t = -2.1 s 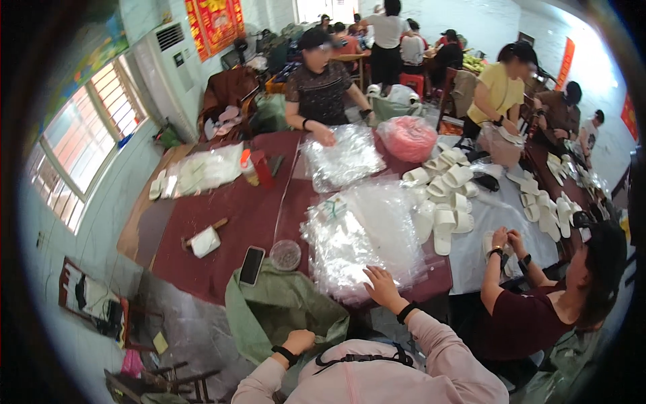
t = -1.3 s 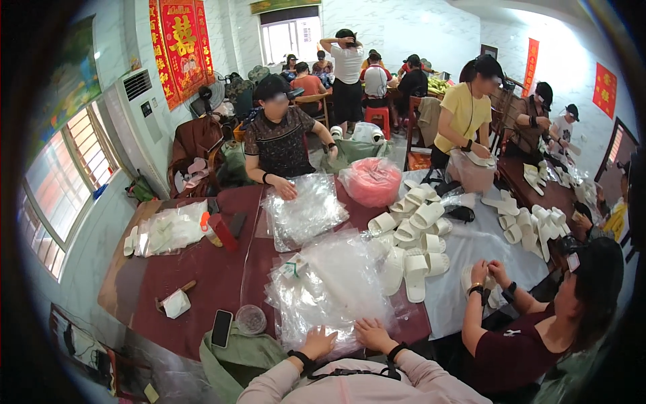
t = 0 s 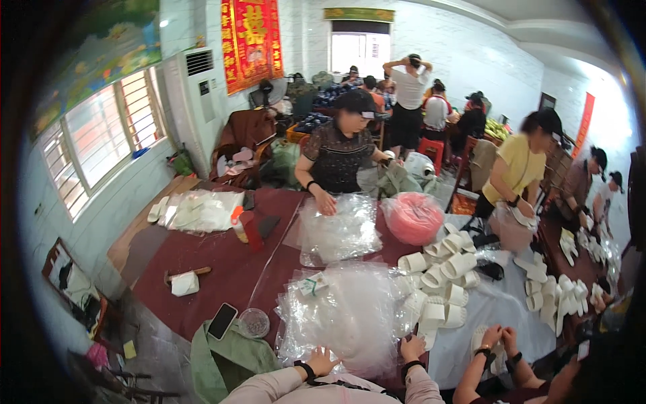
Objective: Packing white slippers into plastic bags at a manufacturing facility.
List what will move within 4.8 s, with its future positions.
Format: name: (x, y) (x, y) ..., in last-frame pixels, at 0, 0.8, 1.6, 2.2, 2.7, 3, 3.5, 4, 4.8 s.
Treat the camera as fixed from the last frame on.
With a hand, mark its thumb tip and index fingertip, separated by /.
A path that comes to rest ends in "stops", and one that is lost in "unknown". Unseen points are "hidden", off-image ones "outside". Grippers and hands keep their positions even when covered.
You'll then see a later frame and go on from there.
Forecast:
pair of white slippers: (422, 317) (427, 315) (441, 299) (369, 336) (377, 346) (374, 350) (367, 349) (406, 347) (402, 349)
left hand: (331, 366)/(341, 358) (335, 366)/(343, 360) (336, 366)/(340, 359) (333, 366)/(340, 359) (332, 368)/(334, 355) (330, 369)/(337, 360) (330, 370)/(335, 360) (348, 358)/(349, 351) (374, 354)/(385, 336)
right hand: (403, 338)/(414, 334) (428, 319)/(438, 316) (451, 300)/(448, 297) (380, 336)/(377, 333) (381, 353)/(384, 345) (380, 361)/(381, 353) (358, 364)/(362, 349) (422, 338)/(412, 342) (424, 343)/(406, 345)

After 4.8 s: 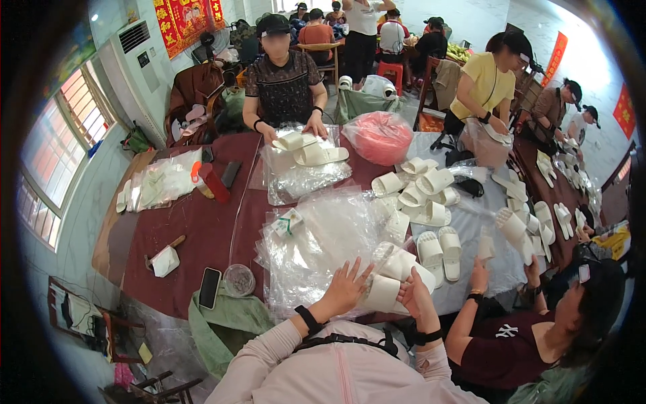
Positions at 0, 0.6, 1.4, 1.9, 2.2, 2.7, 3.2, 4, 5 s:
pair of white slippers: (394, 278) (374, 261) (343, 282) (310, 294) (306, 297) (292, 327) (242, 361) (238, 364) hidden
clear plastic bag: (333, 255) (344, 259) (336, 270) (307, 293) (327, 305) (311, 338) (267, 373) (240, 365) hidden
green woven sack: (227, 328) (227, 328) (227, 328) (227, 328) (227, 328) (227, 328) (247, 336) (244, 334) (230, 317)
left hand: (366, 287)/(373, 266) (378, 296)/(392, 280) (309, 241)/(325, 224) (279, 277)/(310, 254) (288, 346)/(317, 317) (272, 355)/(269, 339) (284, 368)/(285, 358) (289, 378)/(285, 379) (314, 304)/(318, 290)
right hand: (415, 268)/(396, 272) (413, 259)/(381, 262) (386, 286)/(367, 256) (341, 302)/(339, 271) (364, 269)/(358, 254) (337, 288)/(328, 287) (278, 332)/(275, 333) (264, 360)/(260, 350) (336, 300)/(342, 285)

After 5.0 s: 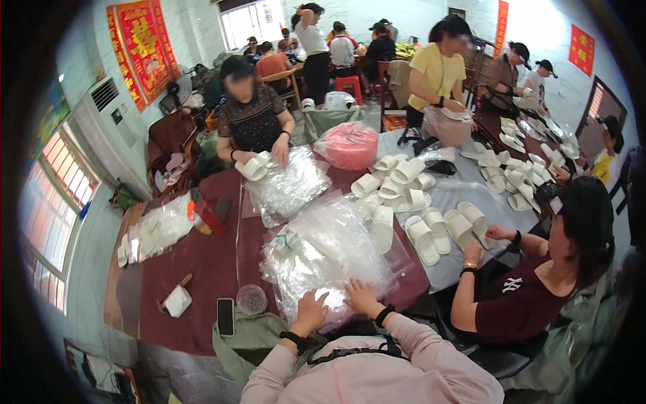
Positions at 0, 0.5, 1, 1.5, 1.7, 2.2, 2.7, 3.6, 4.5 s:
pair of white slippers: (428, 235) (428, 235) (433, 234) (425, 235) (424, 236) (405, 236) (378, 278) (380, 303) (407, 290)
left hand: (326, 306)/(326, 293) (332, 313)/(337, 300) (335, 313)/(340, 297) (329, 311)/(331, 306) (331, 312)/(335, 306) (333, 311)/(337, 302) (339, 295)/(339, 292) (349, 281)/(348, 275) (358, 260)/(359, 251)
right hand: (346, 300)/(347, 285) (366, 281)/(368, 268) (414, 239)/(421, 238) (417, 231)/(423, 233) (419, 233)/(421, 234) (417, 232)/(409, 231) (388, 268)/(385, 274) (378, 293)/(376, 299) (421, 283)/(416, 289)

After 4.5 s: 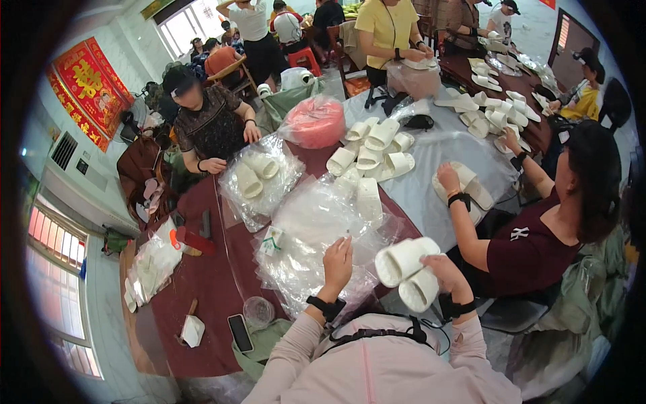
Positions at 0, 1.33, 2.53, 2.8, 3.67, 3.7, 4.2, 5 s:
pair of white slippers: (409, 271) (363, 254) (352, 240) (348, 249) (332, 255) (335, 255) (344, 287) (392, 307)
clear plastic bag: (325, 242) (329, 246) (335, 251) (335, 254) (332, 273) (334, 273) (340, 287) (385, 302)
left hand: (351, 248)/(350, 238) (361, 267)/(370, 253) (338, 271)/(340, 268) (339, 273)/(341, 268) (317, 271)/(325, 271) (316, 271)/(323, 271) (329, 271)/(333, 270) (380, 309)/(383, 312)
right hand: (422, 258)/(418, 264) (373, 242)/(352, 252) (363, 231)/(346, 228) (363, 231)/(346, 228) (348, 258)/(351, 244) (350, 261)/(351, 246) (357, 288)/(372, 246) (409, 291)/(409, 283)

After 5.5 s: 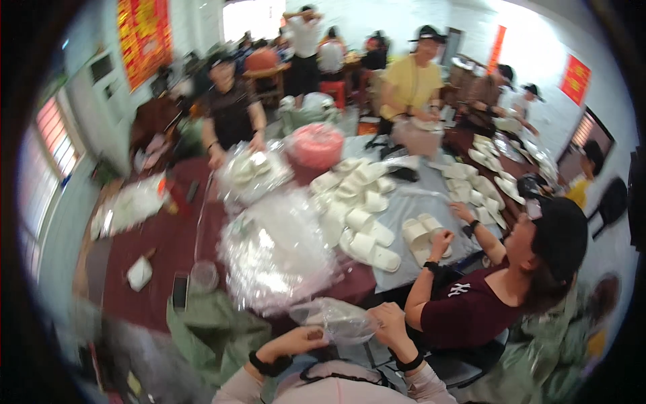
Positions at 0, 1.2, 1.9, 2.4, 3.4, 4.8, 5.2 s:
pair of white slippers: (339, 322) (223, 345) hidden hidden hidden hidden hidden
clear plastic bag: (333, 321) (218, 346) (197, 346) hidden hidden hidden hidden
green woven sack: (217, 338) (220, 329) (224, 325) (217, 332) (220, 331) (197, 311) (197, 311)
left hand: (327, 342)/(329, 339) (250, 355)/(246, 350) (228, 354)/(224, 349) (239, 361)/(235, 357) (250, 350)/(245, 346) (276, 292)/(282, 284) (275, 292)/(282, 284)
right hand: (371, 317)/(371, 314) (249, 336)/(243, 329) (212, 349)/(213, 347) (234, 342)/(231, 327) (320, 329)/(321, 325) (312, 289)/(311, 271) (311, 290)/(310, 273)

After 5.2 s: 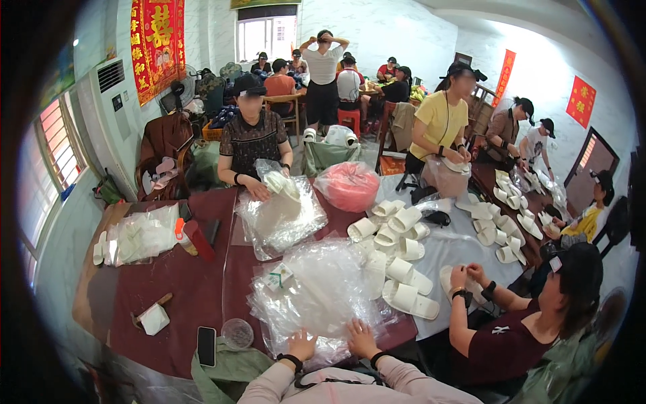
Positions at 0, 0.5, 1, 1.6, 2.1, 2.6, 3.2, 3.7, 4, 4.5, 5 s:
pair of white slippers: (410, 289) (410, 289) (409, 290) (401, 293) (394, 296) (394, 290) (423, 249) (366, 311) (357, 318) (370, 303) (378, 317)
left hand: (311, 345)/(316, 336) (317, 350)/(315, 337) (317, 356)/(314, 342) (314, 359)/(311, 345) (312, 355)/(308, 341) (313, 357)/(309, 343) (316, 353)/(313, 339) (317, 349)/(315, 337) (317, 342)/(316, 336) (316, 303)/(315, 304) (327, 321)/(317, 317)
right hand: (349, 341)/(348, 324) (372, 305)/(381, 295) (397, 290)/(414, 287) (398, 297)/(411, 294) (386, 300)/(401, 296) (390, 285)/(394, 284) (416, 255)/(417, 255) (380, 298)/(378, 303) (363, 309)/(364, 314) (383, 295)/(382, 301) (386, 306)/(387, 312)

